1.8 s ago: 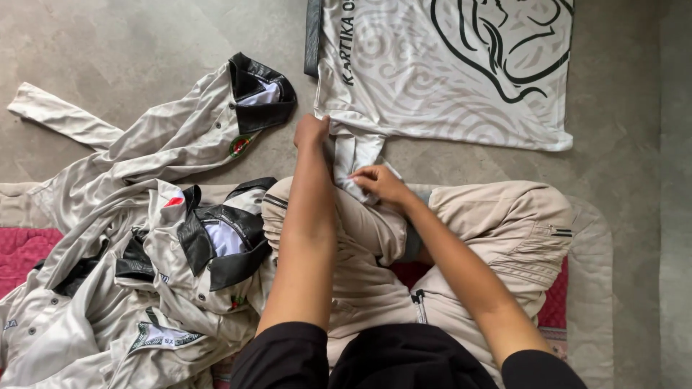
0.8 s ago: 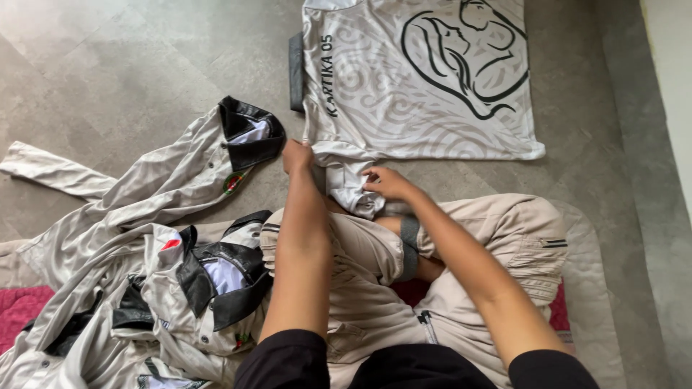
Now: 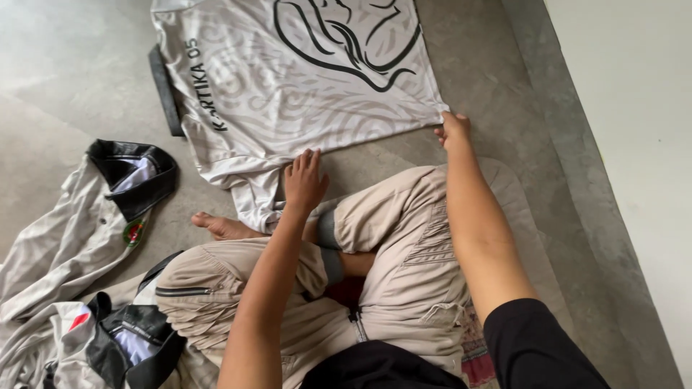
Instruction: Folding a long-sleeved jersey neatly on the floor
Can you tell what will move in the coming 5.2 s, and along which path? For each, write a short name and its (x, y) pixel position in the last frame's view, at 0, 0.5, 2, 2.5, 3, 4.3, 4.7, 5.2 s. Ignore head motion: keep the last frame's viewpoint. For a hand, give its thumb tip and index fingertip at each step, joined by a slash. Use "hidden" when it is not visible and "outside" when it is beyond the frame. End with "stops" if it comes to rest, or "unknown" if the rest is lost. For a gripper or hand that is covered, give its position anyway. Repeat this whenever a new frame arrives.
white long-sleeved jersey with heart print: (301, 59) (304, 65) (300, 60) (295, 63) (292, 58) (298, 65) (289, 72) (284, 78)
left hand: (325, 177)/(317, 151) (323, 178)/(317, 158) (370, 161)/(373, 137) (369, 164)/(372, 140) (369, 161)/(371, 136) (238, 172)/(224, 173) (251, 172)/(241, 162) (266, 204)/(277, 176)
right hand: (441, 111)/(456, 117) (446, 115)/(445, 119) (396, 47)/(401, 26) (374, 15)/outside outside (309, 187)/(310, 175) (278, 232)/(278, 218) (300, 171)/(292, 180)

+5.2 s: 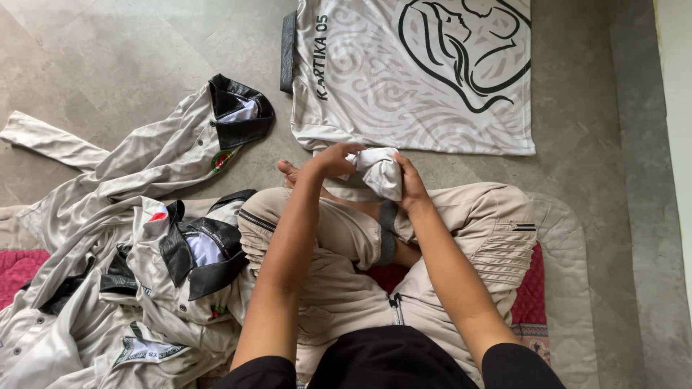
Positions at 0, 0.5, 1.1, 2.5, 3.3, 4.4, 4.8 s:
white long-sleeved jersey with heart print: (411, 65) (409, 65) (411, 64) (406, 71) (405, 61) (400, 61) (397, 64)
left hand: (351, 170)/(366, 150) (361, 157)/(353, 151) (309, 134)/(299, 123) (357, 161)/(349, 172) (298, 129)/(287, 135) (298, 102)/(288, 110) (285, 96)/(280, 104)
right hand: (393, 150)/(381, 156) (406, 153)/(400, 151) (359, 185)/(354, 158) (356, 205)/(353, 192) (361, 152)/(370, 149) (351, 172)/(355, 171) (350, 169)/(356, 174)

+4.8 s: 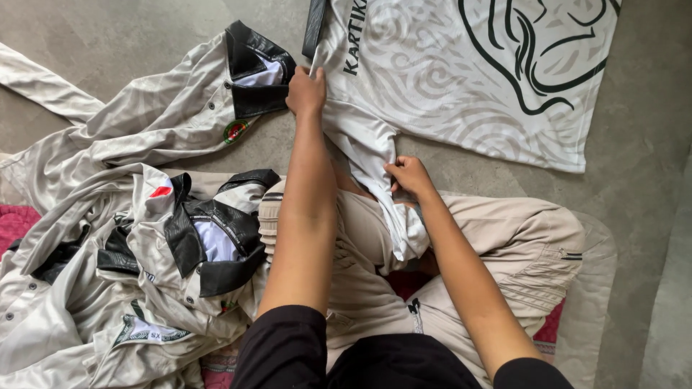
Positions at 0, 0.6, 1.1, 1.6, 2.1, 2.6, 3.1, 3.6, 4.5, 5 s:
white long-sleeved jersey with heart print: (463, 49) (464, 59) (469, 83) (470, 75) (473, 93) (461, 85) (454, 76) (453, 74) (447, 56) (446, 45)
left hand: (319, 69)/(311, 75) (355, 84)/(342, 75) (365, 168)/(355, 163) (346, 161)/(340, 137) (393, 201)/(389, 195) (388, 178)/(382, 167) (388, 167)/(385, 153) (384, 153)/(384, 142) (340, 126)/(349, 122) (335, 101)/(335, 101)
right hand: (384, 166)/(390, 172) (373, 191)/(389, 193) (370, 230)/(366, 217) (399, 247)/(393, 229) (425, 222)/(417, 207) (451, 160)/(463, 145) (428, 136)/(402, 140) (431, 132)/(416, 127) (436, 89)/(436, 80) (398, 45)/(405, 40)

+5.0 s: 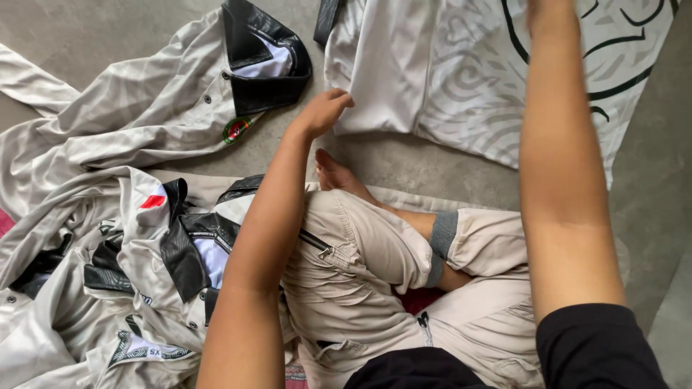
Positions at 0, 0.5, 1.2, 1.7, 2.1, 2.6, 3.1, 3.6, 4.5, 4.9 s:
white long-sleeved jersey with heart print: (495, 45) (509, 55) (516, 47) (527, 53) (527, 53) (512, 47) (501, 39) (505, 52) (515, 42) (509, 44)
left hand: (357, 101)/(353, 97) (349, 110)/(335, 96) (454, 156)/(454, 147) (474, 168)/(463, 156) (430, 126)/(426, 111) (336, 92)/(320, 98) (318, 87)/(308, 93) (379, 102)/(380, 80) (444, 169)/(449, 147) (442, 166)/(443, 151)
right hand: (439, 42)/(448, 35) (453, 168)/(457, 154) (598, 160)/(601, 161) (618, 171)/(631, 163) (576, 156)/(591, 142) (484, 166)/(483, 150) (494, 163)/(496, 156) (481, 172)/(483, 161) (595, 173)/(602, 169) (598, 164)/(597, 168)

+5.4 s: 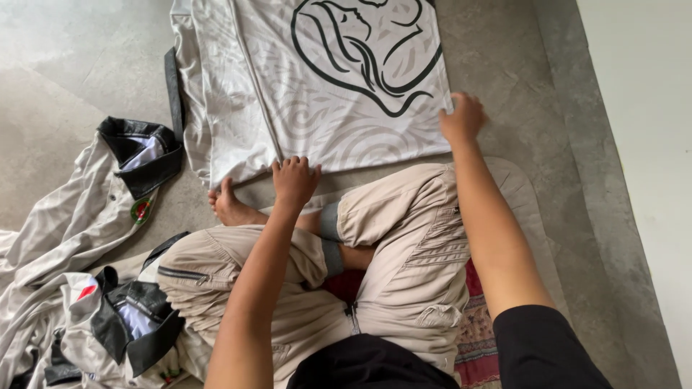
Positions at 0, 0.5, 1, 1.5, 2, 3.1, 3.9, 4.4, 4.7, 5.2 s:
white long-sleeved jersey with heart print: (311, 73) (305, 60) (304, 52) (304, 49) (303, 52) (300, 70) (291, 66) (289, 67) (281, 53) (278, 47)
left hand: (320, 167)/(305, 169) (365, 152)/(363, 125) (365, 147)/(361, 123) (363, 144)/(360, 120) (364, 150)/(363, 122) (201, 162)/(196, 167) (190, 157)/(170, 162) (233, 140)/(215, 136) (242, 135)/(216, 133) (244, 134)/(217, 132)
right hand: (442, 110)/(453, 97) (390, 81)/(394, 54) outside outside (396, 38)/(406, 14) (350, 163)/(350, 158) (347, 160)/(351, 160) (325, 159)/(331, 159) (286, 103)/(286, 98) (212, 14)/(221, 19)

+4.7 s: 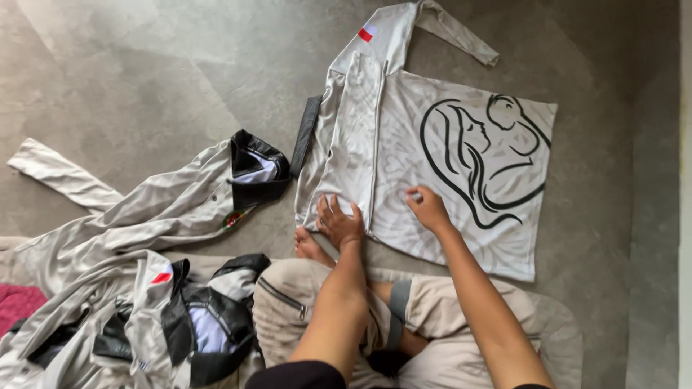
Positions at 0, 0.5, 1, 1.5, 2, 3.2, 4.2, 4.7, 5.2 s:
white long-sleeved jersey with heart print: (424, 160) (418, 148) (414, 147) (415, 150) (417, 153) (428, 163) (432, 176) (437, 170) (429, 135)
left hand: (354, 206)/(334, 196) (353, 203)/(332, 193) (352, 201)/(331, 192) (353, 205)/(331, 197) (354, 206)/(332, 198) (371, 232)/(373, 220) (403, 255)/(404, 236) (387, 183)/(378, 157) (378, 102)/(366, 78)
right hand: (408, 198)/(407, 193) (369, 94)/(371, 96) (367, 91)/(365, 91) (442, 111)/(435, 110) (443, 145)/(465, 144) (518, 237)/(518, 240) (510, 253)/(525, 245) (503, 205)/(521, 186) (497, 141)/(516, 124)

